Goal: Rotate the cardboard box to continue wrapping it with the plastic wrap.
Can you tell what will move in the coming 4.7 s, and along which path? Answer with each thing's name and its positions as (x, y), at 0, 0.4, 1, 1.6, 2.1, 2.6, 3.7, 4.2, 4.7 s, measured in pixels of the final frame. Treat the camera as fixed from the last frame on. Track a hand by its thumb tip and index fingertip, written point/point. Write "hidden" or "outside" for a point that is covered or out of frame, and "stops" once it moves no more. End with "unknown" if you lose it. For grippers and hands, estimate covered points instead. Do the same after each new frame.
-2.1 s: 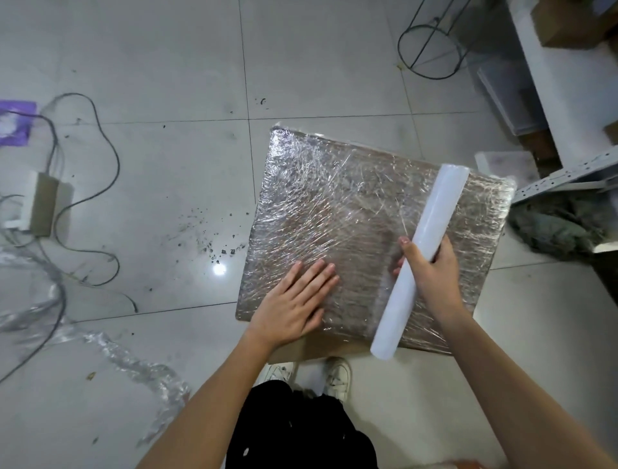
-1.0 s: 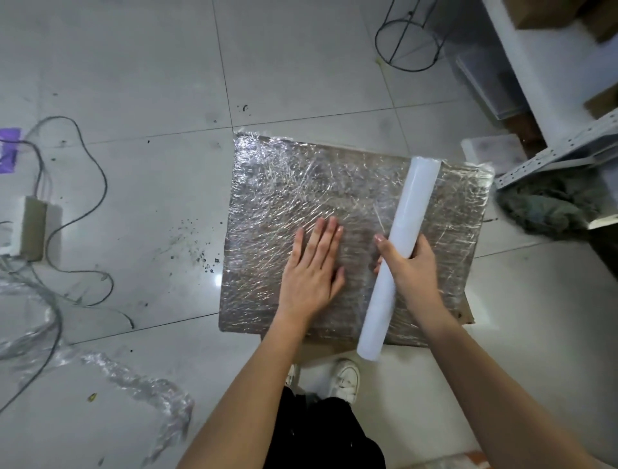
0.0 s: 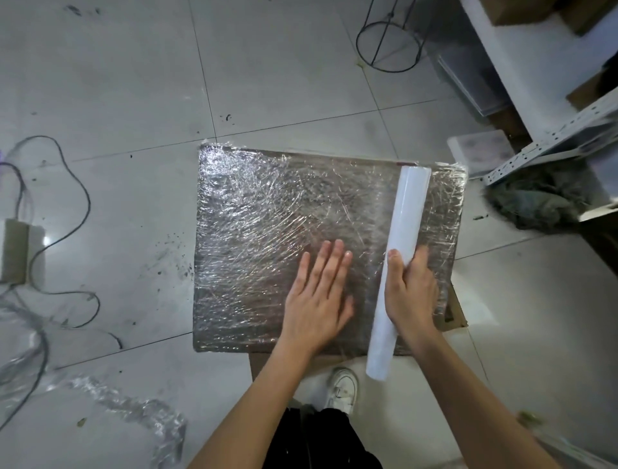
plastic-wrapped cardboard box: (326, 251) (325, 244) (327, 248) (329, 250) (331, 250) (334, 252) (331, 253) (327, 253) (328, 265)
roll of plastic wrap: (398, 272) (401, 263) (418, 264) (431, 266) (434, 264) (436, 265) (440, 268) (467, 259) (472, 270)
left hand: (347, 285)/(340, 244) (354, 277)/(342, 237) (348, 281)/(334, 243) (351, 282)/(337, 244) (341, 266)/(327, 234) (343, 230)/(325, 200) (348, 162)/(325, 150) (350, 166)/(325, 156) (350, 170)/(323, 160)
right hand: (394, 251)/(401, 259) (390, 240)/(397, 250) (395, 244)/(408, 249) (426, 245)/(436, 254) (424, 246)/(444, 255) (426, 246)/(443, 251) (426, 244)/(426, 252) (471, 230)/(461, 248) (464, 238)/(476, 254)

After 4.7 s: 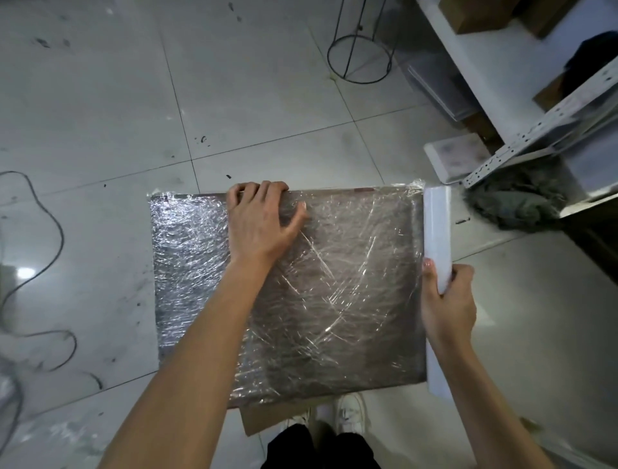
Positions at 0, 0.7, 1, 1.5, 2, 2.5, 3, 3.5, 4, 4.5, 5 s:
plastic-wrapped cardboard box: (290, 298) (296, 318) (295, 314) (295, 302) (303, 293) (298, 289) (295, 290) (296, 292) (292, 295) (298, 285) (300, 282)
roll of plastic wrap: (438, 292) (447, 312) (446, 310) (443, 297) (442, 289) (440, 287) (442, 291) (440, 290) (447, 298) (433, 279) (431, 277)
left hand: (303, 199)/(279, 188) (304, 216)/(269, 174) (375, 284)/(367, 236) (404, 255)/(387, 210) (351, 254)/(331, 217) (364, 285)/(336, 245) (370, 344)/(362, 303) (372, 345)/(367, 304) (370, 351)/(364, 309) (389, 327)/(378, 291) (430, 335)/(424, 280)
right hand: (427, 260)/(442, 274) (437, 286)/(445, 297) (435, 282)/(446, 298) (450, 274)/(438, 285) (447, 267)/(437, 277) (445, 263)/(436, 274) (448, 272)/(439, 280) (441, 269)/(432, 278) (435, 275)/(445, 268) (430, 253)/(421, 268) (429, 251)/(417, 270)

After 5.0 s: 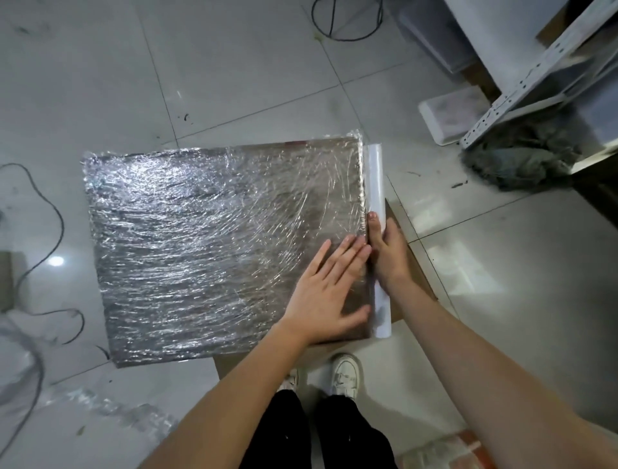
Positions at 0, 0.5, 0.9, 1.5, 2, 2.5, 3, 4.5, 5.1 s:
plastic-wrapped cardboard box: (232, 250) (233, 255) (236, 242) (222, 254) (222, 259) (243, 255) (258, 255) (321, 219) (318, 258)
roll of plastic wrap: (378, 240) (378, 245) (380, 235) (376, 244) (378, 249) (374, 255) (378, 258) (426, 175) (404, 231)
left hand: (368, 298)/(363, 243) (360, 230)/(345, 186) (359, 213)/(343, 169) (357, 222)/(337, 176) (376, 202)/(338, 145) (371, 210)/(325, 175) (373, 209)/(323, 183) (372, 112)/(289, 91) (332, 170)/(225, 141)
right hand: (369, 212)/(368, 233) (372, 217)/(365, 234) (376, 216)/(374, 217) (370, 233)/(369, 222) (368, 240)/(368, 231) (362, 251)/(357, 230) (369, 265)/(360, 229) (402, 190)/(408, 146) (365, 246)/(380, 188)

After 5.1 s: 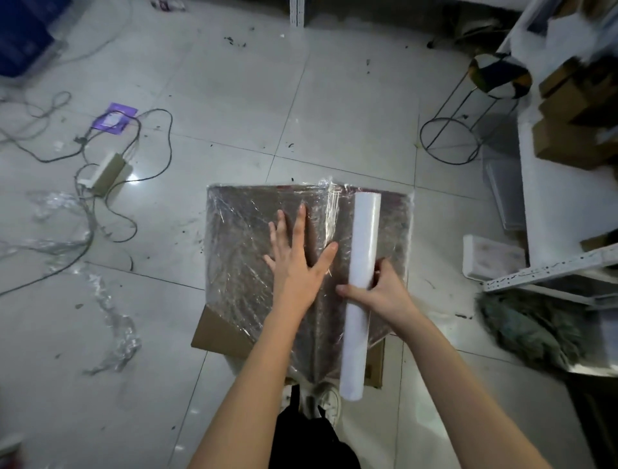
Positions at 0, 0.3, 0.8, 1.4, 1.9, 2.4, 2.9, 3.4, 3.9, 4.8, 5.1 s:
plastic-wrapped cardboard box: (307, 276) (284, 277) (268, 269) (293, 268) (303, 274) (308, 278) (294, 293) (291, 296) (290, 300) (292, 295) (292, 294)
roll of plastic wrap: (359, 294) (345, 292) (347, 280) (349, 263) (346, 256) (337, 260) (307, 283) (312, 288) (315, 289) (322, 292) (321, 282)
left hand: (337, 242)/(301, 203) (308, 246)/(268, 209) (287, 236)/(246, 200) (275, 237)/(230, 210) (263, 269)/(212, 249) (267, 290)/(218, 271) (210, 296)/(156, 286) (224, 277)/(218, 269) (218, 269)/(214, 274) (225, 259)/(215, 266) (218, 257)/(211, 263)
right hand: (334, 287)/(363, 266) (318, 283)/(331, 274) (318, 266)/(340, 253) (335, 258)/(341, 255) (325, 254)/(335, 241) (319, 267)/(331, 247) (286, 293)/(295, 284) (290, 298)/(296, 284) (293, 299)/(302, 289) (296, 294)/(303, 287) (295, 285)/(305, 275)

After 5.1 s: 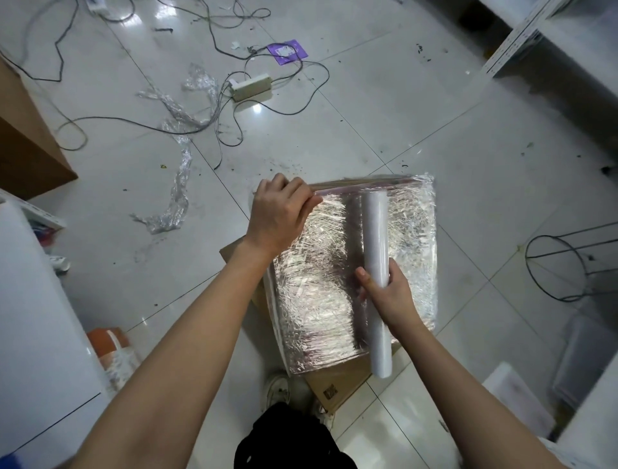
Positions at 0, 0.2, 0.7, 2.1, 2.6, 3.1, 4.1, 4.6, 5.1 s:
roll of plastic wrap: (378, 283) (383, 272) (396, 263) (387, 262) (390, 260) (387, 258) (398, 268) (401, 263) (405, 270)
left hand: (319, 194)/(306, 196) (312, 189)/(301, 194) (306, 193)/(301, 192) (320, 218)/(305, 182) (350, 259)/(344, 215) (366, 316)/(355, 284) (353, 320)/(340, 290) (363, 312)/(344, 289) (367, 302)/(350, 271)
right hand: (354, 267)/(368, 267) (367, 251)/(377, 260) (378, 250)/(396, 255) (365, 247)/(391, 257) (368, 247)/(390, 259) (369, 245)/(385, 249) (383, 273)/(384, 264) (383, 263)/(390, 255) (388, 272)/(393, 265)

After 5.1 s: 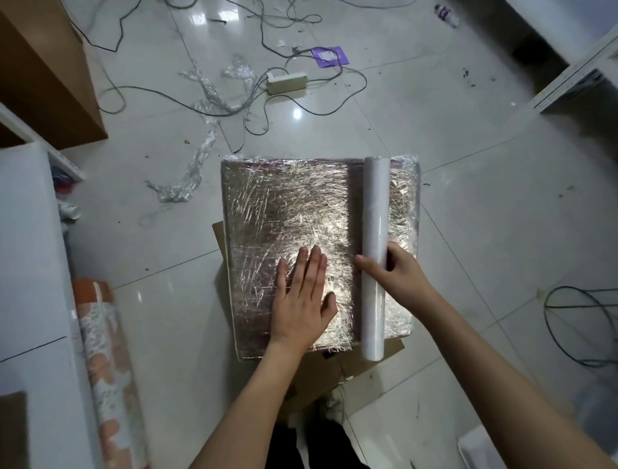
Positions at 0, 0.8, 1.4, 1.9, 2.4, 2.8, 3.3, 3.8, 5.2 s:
plastic-wrapped cardboard box: (321, 253) (326, 251) (330, 254) (329, 255) (330, 264) (330, 255) (327, 259) (327, 266) (327, 252)
roll of plastic wrap: (375, 259) (382, 255) (388, 263) (388, 266) (404, 273) (405, 260) (408, 266) (427, 264) (434, 246)
left hand: (329, 289)/(317, 251) (351, 290)/(340, 257) (359, 266)/(346, 238) (358, 268)/(346, 232) (356, 277)/(347, 242) (360, 263)/(348, 246) (369, 229)/(358, 188) (370, 231)/(359, 189) (415, 210)/(408, 174)
right hand: (355, 257)/(363, 252) (367, 259)/(383, 252) (372, 261)/(390, 255) (368, 265)/(386, 252) (382, 272)/(396, 269) (383, 256)/(404, 261) (381, 265)/(405, 258) (415, 249)/(426, 268) (420, 234)/(436, 246)

